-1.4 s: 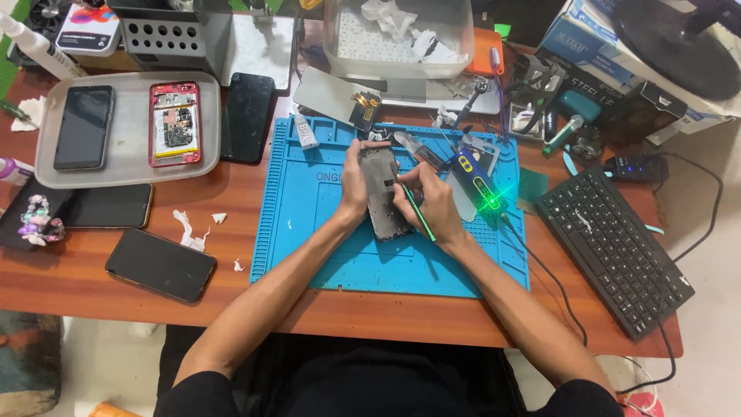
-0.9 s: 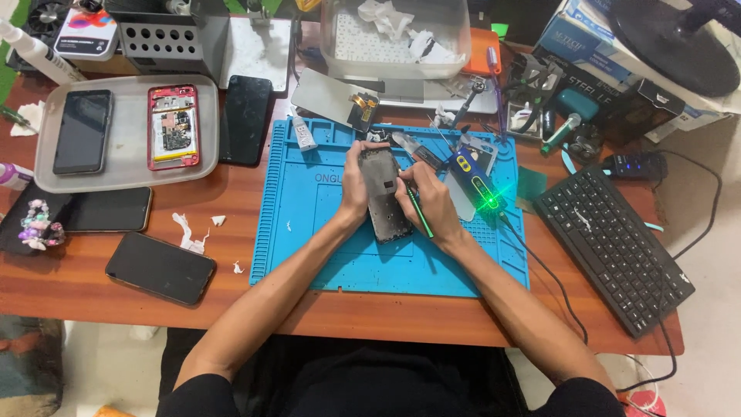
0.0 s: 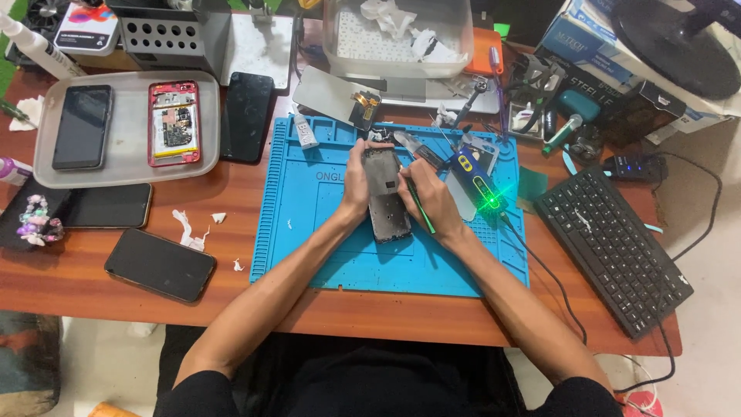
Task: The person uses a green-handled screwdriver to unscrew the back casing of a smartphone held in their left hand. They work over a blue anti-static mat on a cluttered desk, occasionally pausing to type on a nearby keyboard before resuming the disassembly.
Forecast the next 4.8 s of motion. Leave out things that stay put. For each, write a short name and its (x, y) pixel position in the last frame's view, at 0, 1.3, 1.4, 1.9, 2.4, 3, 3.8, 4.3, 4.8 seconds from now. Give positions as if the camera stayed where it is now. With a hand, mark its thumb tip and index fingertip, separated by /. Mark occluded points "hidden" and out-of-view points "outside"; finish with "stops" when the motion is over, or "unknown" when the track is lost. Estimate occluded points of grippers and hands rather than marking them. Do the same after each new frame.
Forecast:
green-handled screwdriver: (420, 207) (420, 206) (420, 205) (436, 191) (433, 205) (429, 205) (426, 209) (429, 205) (435, 198)
left hand: (360, 140)/(394, 143) (363, 139)/(398, 148) (364, 139)/(395, 147) (360, 136)/(397, 158) (362, 135)/(387, 142) (361, 137)/(391, 146) (364, 139)/(398, 145) (362, 136)/(398, 157) (364, 141)/(400, 157)

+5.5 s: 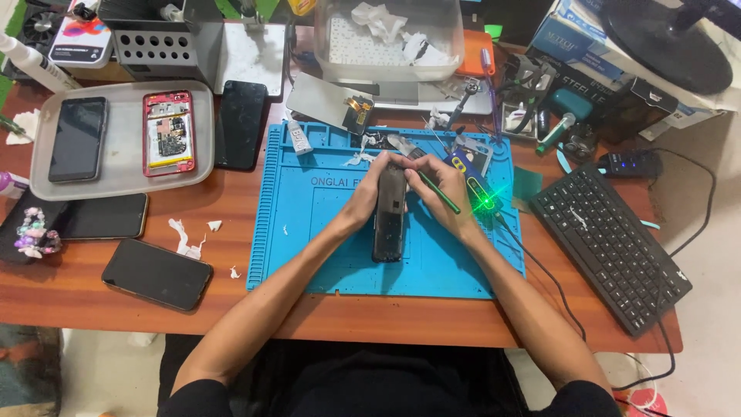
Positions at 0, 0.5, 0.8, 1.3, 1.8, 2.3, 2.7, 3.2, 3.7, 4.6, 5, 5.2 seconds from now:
gray smartphone frame without screen: (390, 213) (395, 219) (395, 221) (393, 221) (390, 222) (386, 206) (378, 197) stops
green-handled screwdriver: (435, 190) (425, 202) (416, 206) (412, 205) (412, 210) (426, 209) (428, 201) (443, 193) (444, 204) (425, 216) (439, 203) (440, 202)
left hand: (383, 154)/(413, 164) (409, 164)/(421, 158) (414, 167)/(422, 163) (416, 171)/(422, 169) (419, 172)/(420, 171) (393, 148)/(409, 160) (370, 136)/(406, 147) (364, 138)/(408, 149) (359, 140)/(403, 146) stops
right hand: (405, 173)/(404, 171) (412, 178)/(416, 177) (414, 179)/(420, 179) (416, 191)/(420, 177) (420, 197)/(417, 173) (414, 183)/(419, 182) (408, 173)/(411, 176) (420, 162)/(413, 166) (426, 173)/(421, 160) (403, 185)/(402, 181) (409, 177)/(409, 172) (410, 176)/(411, 171)

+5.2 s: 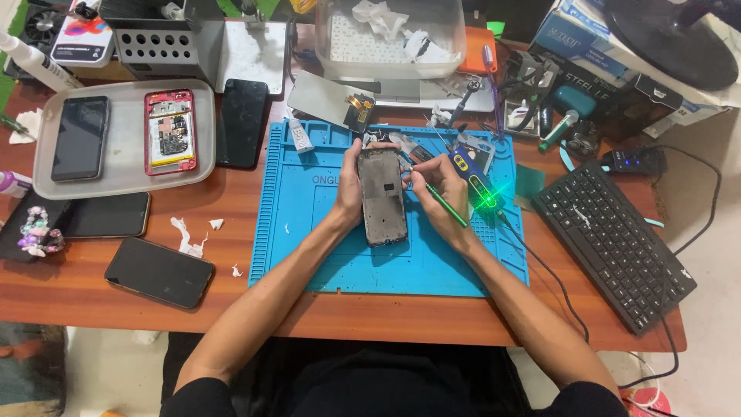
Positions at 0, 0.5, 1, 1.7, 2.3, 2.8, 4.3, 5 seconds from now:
green-handled screwdriver: (441, 200) (424, 209) (426, 204) (423, 210) stops

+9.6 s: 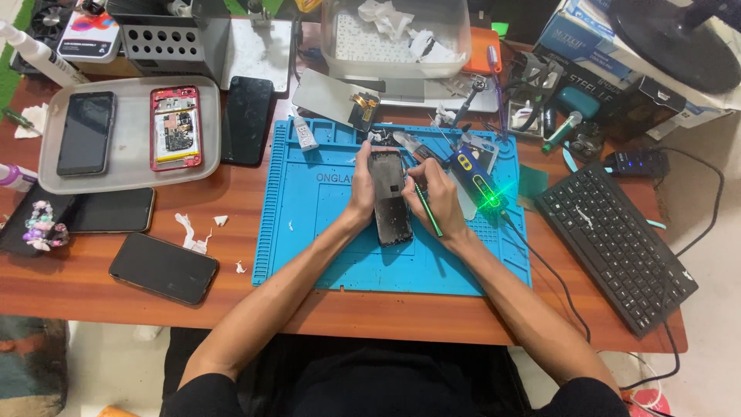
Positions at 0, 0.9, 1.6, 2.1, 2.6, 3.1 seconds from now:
green-handled screwdriver: (425, 208) (423, 206) (443, 191) (423, 209) stops

